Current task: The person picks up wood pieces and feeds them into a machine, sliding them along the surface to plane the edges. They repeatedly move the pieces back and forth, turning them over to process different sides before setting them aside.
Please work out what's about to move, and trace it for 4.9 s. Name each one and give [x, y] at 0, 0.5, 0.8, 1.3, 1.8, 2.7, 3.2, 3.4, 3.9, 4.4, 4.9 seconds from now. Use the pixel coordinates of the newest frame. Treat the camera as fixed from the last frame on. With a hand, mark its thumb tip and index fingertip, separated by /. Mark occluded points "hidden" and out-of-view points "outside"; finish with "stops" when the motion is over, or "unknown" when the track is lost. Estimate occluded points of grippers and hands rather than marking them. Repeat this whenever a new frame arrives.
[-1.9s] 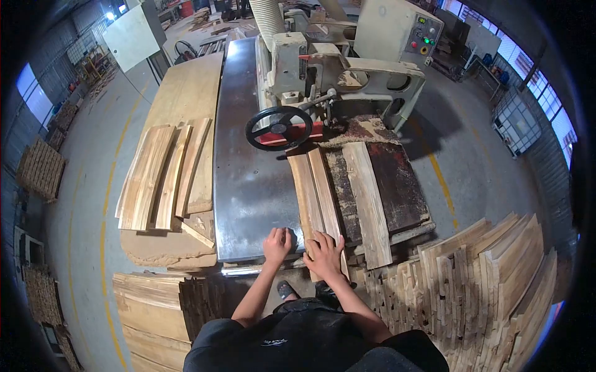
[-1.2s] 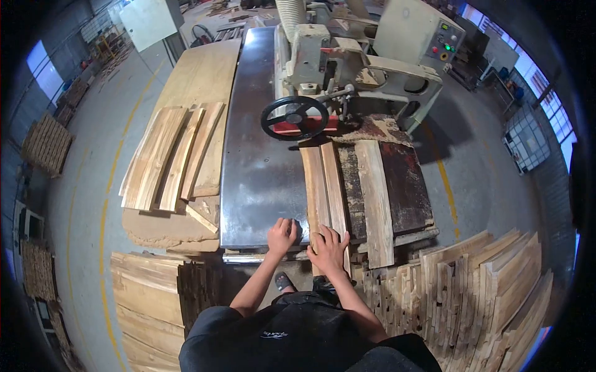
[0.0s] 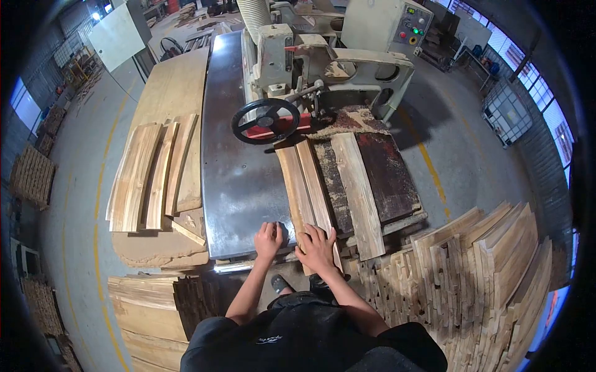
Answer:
bark-edged wood plank: [297, 200] [297, 200] [297, 200] [298, 200] [264, 221] [251, 249] [259, 249] [267, 230] [273, 224] [273, 224] [253, 224]
narrow straight wood strip: [316, 193] [316, 193] [316, 193] [316, 193] [316, 193] [316, 193] [320, 210] [316, 210] [245, 247] [214, 247] hidden
left hand: [278, 224]/[276, 227] [278, 224]/[276, 226] [278, 225]/[275, 226] [292, 240]/[288, 244] [268, 264]/[280, 260] [234, 293]/[267, 284] [256, 295]/[266, 290] [270, 274]/[263, 264] [262, 268]/[273, 264] [231, 271]/[230, 269] [259, 262]/[254, 252]
right hand: [298, 249]/[302, 234] [298, 249]/[303, 235] [298, 249]/[303, 235] [301, 245]/[305, 236] [301, 264]/[303, 257] [297, 284]/[296, 275] [323, 259]/[336, 245] [324, 266]/[334, 255] [279, 270]/[278, 269] [281, 271]/[285, 271] [269, 278]/[272, 258]

